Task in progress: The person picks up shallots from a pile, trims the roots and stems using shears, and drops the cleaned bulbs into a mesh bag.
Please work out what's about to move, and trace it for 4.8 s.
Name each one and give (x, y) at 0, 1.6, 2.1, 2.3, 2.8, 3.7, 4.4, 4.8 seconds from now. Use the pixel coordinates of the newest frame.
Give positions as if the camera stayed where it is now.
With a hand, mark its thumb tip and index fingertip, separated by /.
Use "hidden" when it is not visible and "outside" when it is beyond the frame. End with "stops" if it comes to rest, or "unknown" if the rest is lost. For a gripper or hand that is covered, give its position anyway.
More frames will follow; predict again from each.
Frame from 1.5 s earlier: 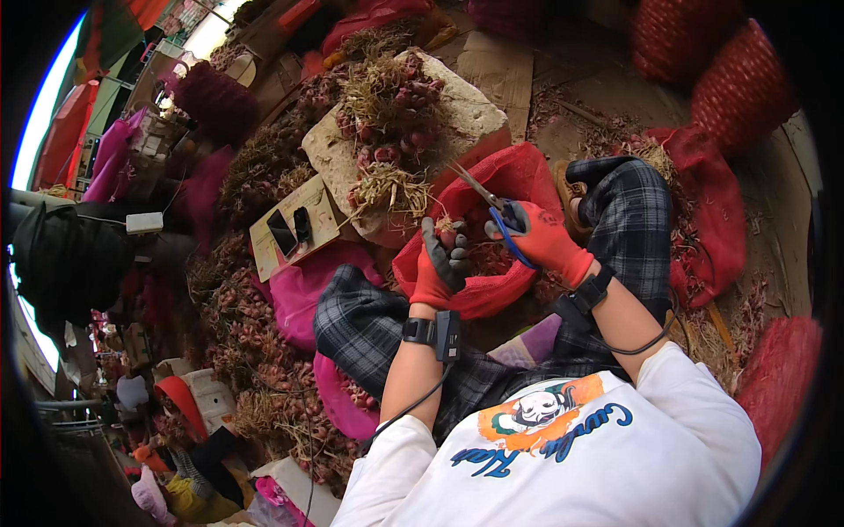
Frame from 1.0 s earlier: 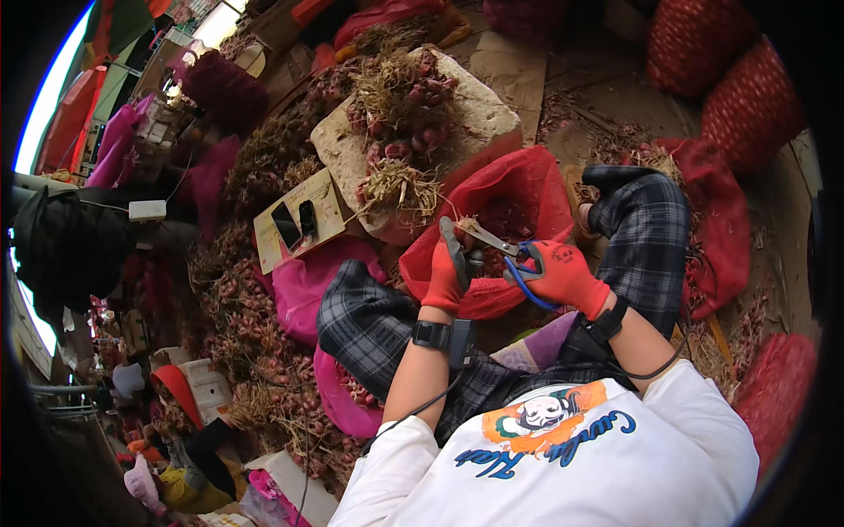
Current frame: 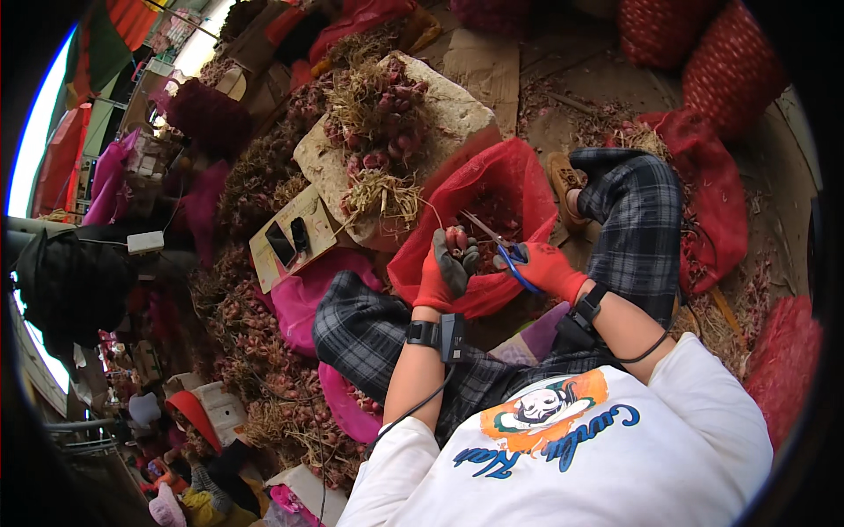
blue-handled shears: (505, 248) (506, 254) (499, 206) (499, 207) (489, 199) (487, 201) (489, 216) (505, 201)
red shallot: (456, 238) (462, 233) (481, 244) (480, 241) (480, 237) (477, 231) (480, 225) (491, 227)
left hand: (438, 226)/(453, 238) (458, 231)/(459, 224) (481, 251)/(485, 248) (475, 248)/(478, 241) (478, 236)/(487, 233) (456, 218)/(473, 213) (484, 234)/(481, 216) (480, 270)/(486, 251)
right hand: (501, 266)/(518, 257) (505, 270)/(521, 259) (490, 242)/(487, 223) (493, 240)/(489, 224) (487, 238)/(478, 223) (488, 223)/(483, 205) (496, 237)/(492, 222) (508, 226)/(500, 222)

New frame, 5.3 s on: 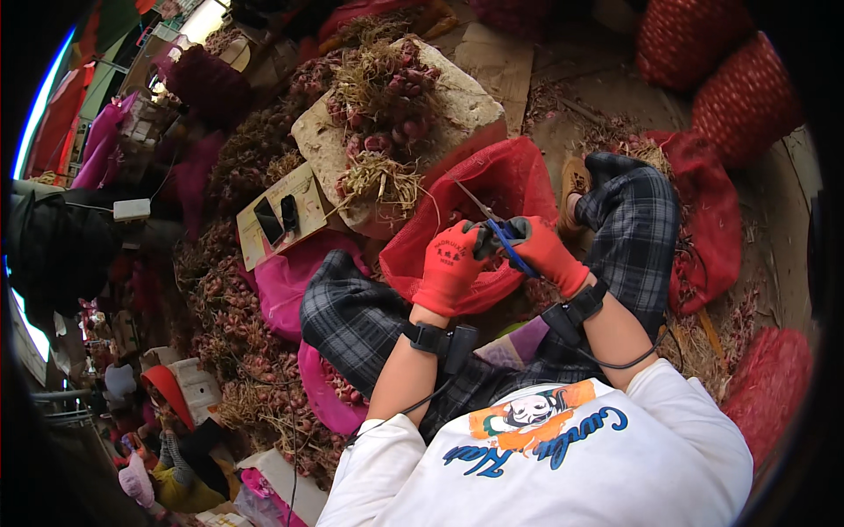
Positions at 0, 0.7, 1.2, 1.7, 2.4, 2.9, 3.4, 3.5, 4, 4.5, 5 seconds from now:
blue-handled shears: (493, 224) (502, 213) (526, 194) (544, 233) (529, 234) (525, 198) (482, 202) (484, 200) (498, 199) (530, 208) (547, 257)
red shallot: (483, 237) (492, 243) (483, 226) (448, 223) (459, 227) (459, 225) (480, 236) (482, 238) (493, 243) (482, 235) (475, 233)
left hand: (490, 252)/(483, 235) (483, 244)/(487, 216) (472, 231)/(479, 217) (441, 231)/(434, 205) (454, 236)/(454, 217) (458, 238)/(448, 212) (483, 251)/(480, 218) (484, 251)/(481, 217) (482, 248)/(483, 220) (474, 248)/(472, 218) (469, 239)/(465, 212)
right hand: (497, 248)/(498, 246) (509, 225)/(501, 242) (511, 218)/(508, 218) (555, 258)/(566, 230) (554, 257)/(555, 237) (547, 233)/(553, 212) (485, 235)/(486, 207) (488, 232)/(489, 205) (496, 234)/(500, 213) (529, 232)/(531, 225) (549, 281)/(558, 271)

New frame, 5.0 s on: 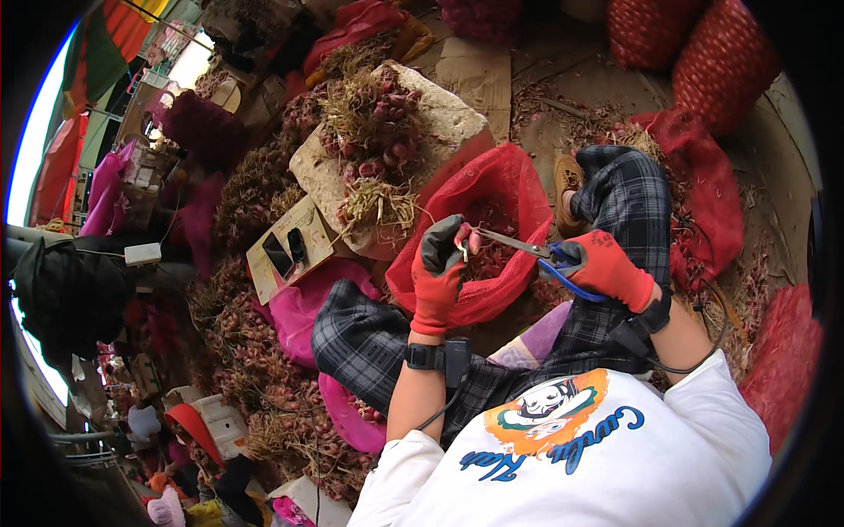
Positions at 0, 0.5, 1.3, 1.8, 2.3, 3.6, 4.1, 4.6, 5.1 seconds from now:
blue-handled shears: (543, 254) (541, 225) (509, 220) (575, 206) (770, 173) (376, 211) (383, 215) (376, 220) (360, 173)
red shallot: (471, 241) (422, 228) hidden hidden hidden hidden hidden hidden hidden
shallot cluster with dry stems: hidden hidden (336, 217) (336, 217) (336, 217) (347, 201) (339, 198) (334, 202) (312, 192)
left hand: (465, 248)/(458, 222) (413, 241)/(423, 226) (311, 369)/(306, 361) unknown
right hand: (548, 276)/(556, 266) (543, 252)/(536, 245) (516, 248)/(510, 242) unknown

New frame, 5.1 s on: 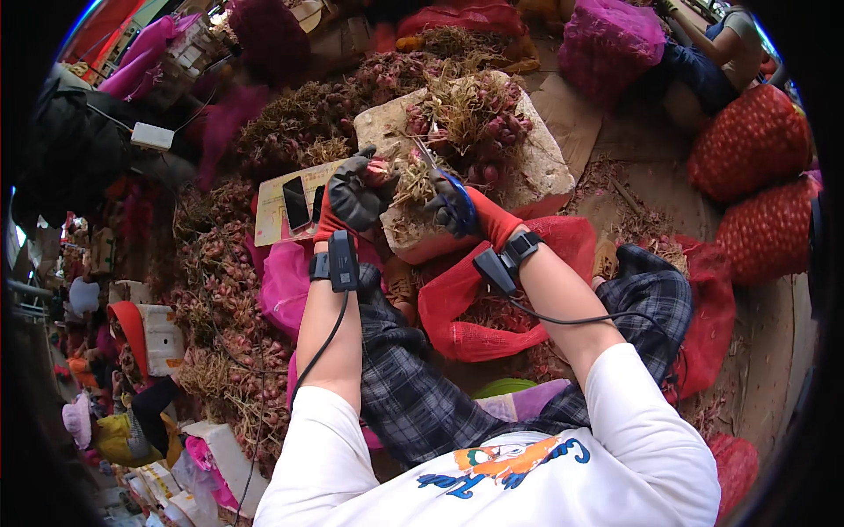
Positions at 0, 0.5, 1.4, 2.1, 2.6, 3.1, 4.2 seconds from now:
blue-handled shears: (439, 175) (543, 257) (550, 270) (567, 151) (531, 273) (541, 329) (530, 332)
shallot cluster with dry stems: (382, 171) (509, 292) (513, 297) (495, 283) (507, 298) (499, 295) (491, 297)
single red shallot bulb: hidden (532, 305) hidden (533, 158) stops
left hand: (361, 160)/(372, 148) (504, 294)/(509, 269) (514, 305)/(516, 279) (489, 272)/(496, 277) (496, 274)/(513, 297) (491, 277)/(505, 296) (480, 276)/(492, 287)
right hand: (440, 177)/(437, 205) (523, 286)/(523, 264) (535, 296)/(527, 286) (561, 153)/(553, 163) (528, 309)/(534, 291) (528, 359)/(554, 328) (526, 347)/(540, 345)

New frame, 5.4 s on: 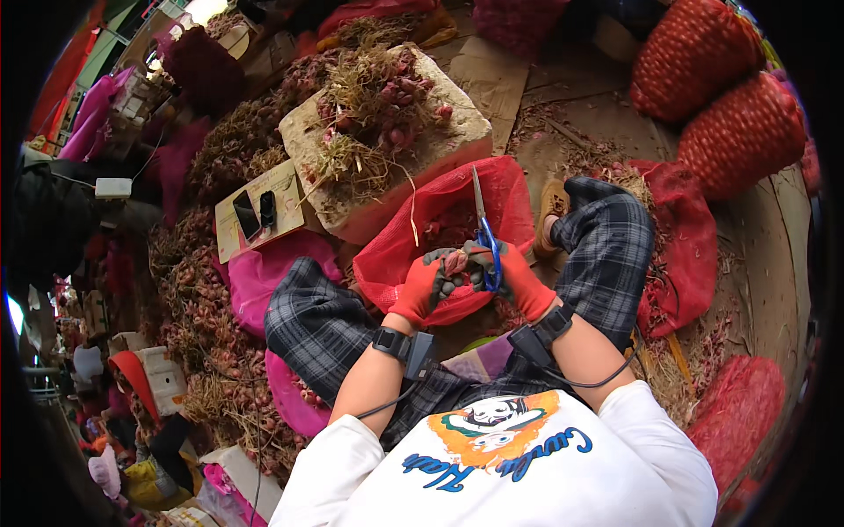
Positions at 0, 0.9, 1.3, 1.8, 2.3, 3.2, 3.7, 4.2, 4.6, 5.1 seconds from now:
shallot cluster with dry stems: (455, 262) (463, 258) (462, 251) (456, 258) (466, 243) (464, 259) (463, 243) (425, 244) (437, 241) (459, 251)
left hand: (452, 257)/(462, 255) (450, 253)/(459, 248) (455, 252)/(467, 249) (443, 252)/(457, 246) (458, 249)/(461, 236) (462, 256)/(468, 261) (459, 245)/(466, 248) (415, 230)/(426, 231) (421, 227)/(435, 220) (461, 253)/(464, 228)
right hand: (476, 248)/(470, 251) (477, 252)/(472, 246) (474, 248)/(470, 247) (471, 253)/(465, 252) (482, 248)/(478, 247) (477, 251)/(472, 246) (471, 245)/(473, 232) (463, 257)/(461, 239) (462, 243)/(465, 228) (463, 250)/(468, 234)

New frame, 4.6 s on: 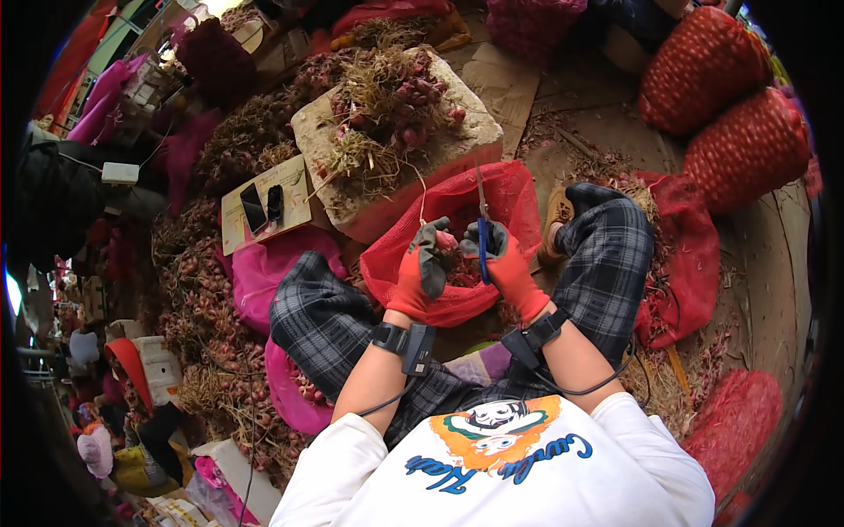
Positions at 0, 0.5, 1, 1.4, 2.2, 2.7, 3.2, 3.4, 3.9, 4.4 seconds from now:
blue-handled shears: (483, 221) (478, 226) (508, 215) (480, 225) (466, 239) (461, 257) (465, 257) (470, 235) (465, 233) (484, 226)
shallot cluster with dry stems: (444, 241) (466, 252) (463, 245) (467, 248) (455, 252) (425, 238) (420, 230) (433, 234) (448, 251) (459, 250)
left hand: (429, 226)/(443, 221) (468, 254)/(472, 229) (456, 265)/(453, 248) (465, 266)/(468, 256) (452, 256)/(457, 248) (421, 236)/(424, 228) (404, 229)/(411, 221) (418, 232)/(425, 221) (443, 255)/(447, 246) (441, 249)/(450, 236)
right hand: (470, 244)/(473, 230) (471, 252)/(476, 236) (492, 240)/(486, 229) (470, 248)/(473, 235) (465, 255)/(467, 237) (462, 269)/(471, 258) (466, 275)/(477, 267) (469, 266)/(476, 248) (466, 255)/(474, 233) (473, 248)/(475, 235)

